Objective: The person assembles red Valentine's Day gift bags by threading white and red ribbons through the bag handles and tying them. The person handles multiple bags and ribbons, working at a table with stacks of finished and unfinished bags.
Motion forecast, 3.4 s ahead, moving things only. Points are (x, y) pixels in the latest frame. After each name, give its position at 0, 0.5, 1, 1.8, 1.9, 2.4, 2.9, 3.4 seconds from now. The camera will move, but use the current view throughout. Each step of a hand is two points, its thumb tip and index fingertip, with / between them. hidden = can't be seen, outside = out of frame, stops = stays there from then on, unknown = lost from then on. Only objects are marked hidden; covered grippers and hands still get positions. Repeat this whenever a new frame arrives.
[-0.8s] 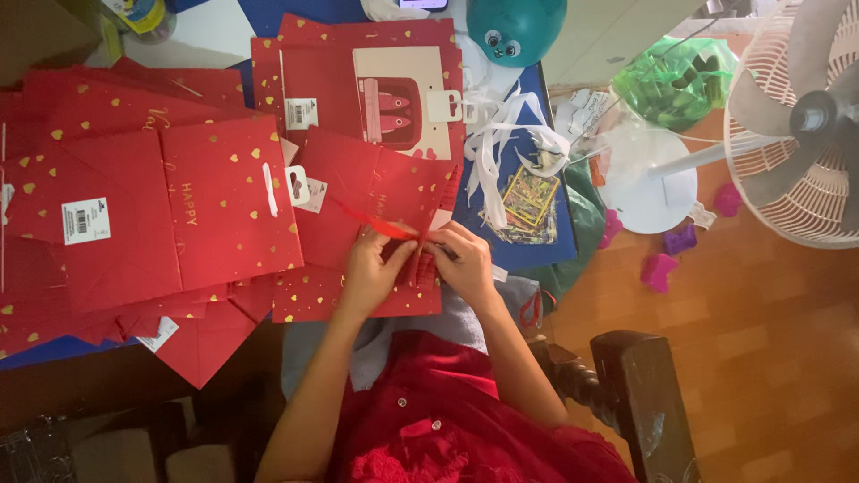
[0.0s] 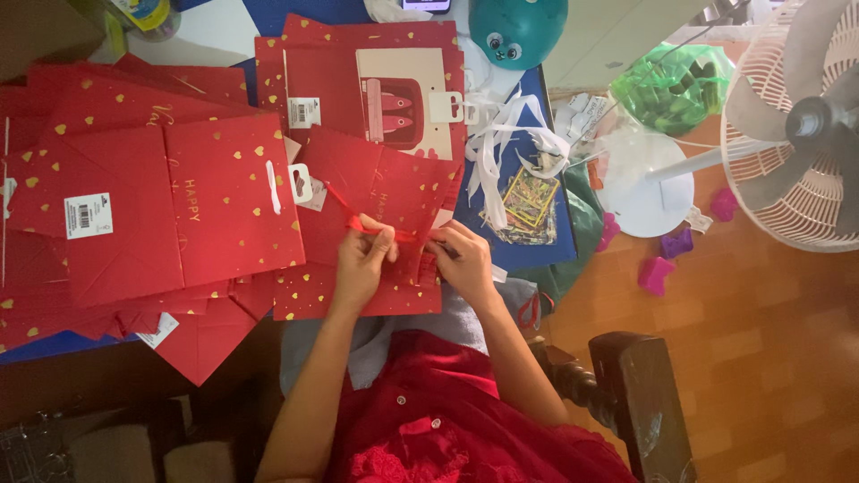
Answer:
red ribbon: (384, 232) (385, 254) (427, 255) (412, 228) (408, 239) (403, 249) (402, 250) (404, 257)
left hand: (392, 229)/(391, 233) (378, 225)/(388, 234) (427, 282)/(426, 280) (404, 200)/(413, 196) (405, 199)/(412, 202) (408, 192)/(414, 198) (411, 194)/(415, 203) (422, 187)/(410, 192)
right hand: (428, 243)/(427, 234) (430, 240)/(429, 231) (433, 237)/(436, 229) (434, 235)/(435, 209) (435, 236)/(436, 208) (436, 237)/(438, 208) (437, 236)/(437, 207) (448, 206)/(443, 188)

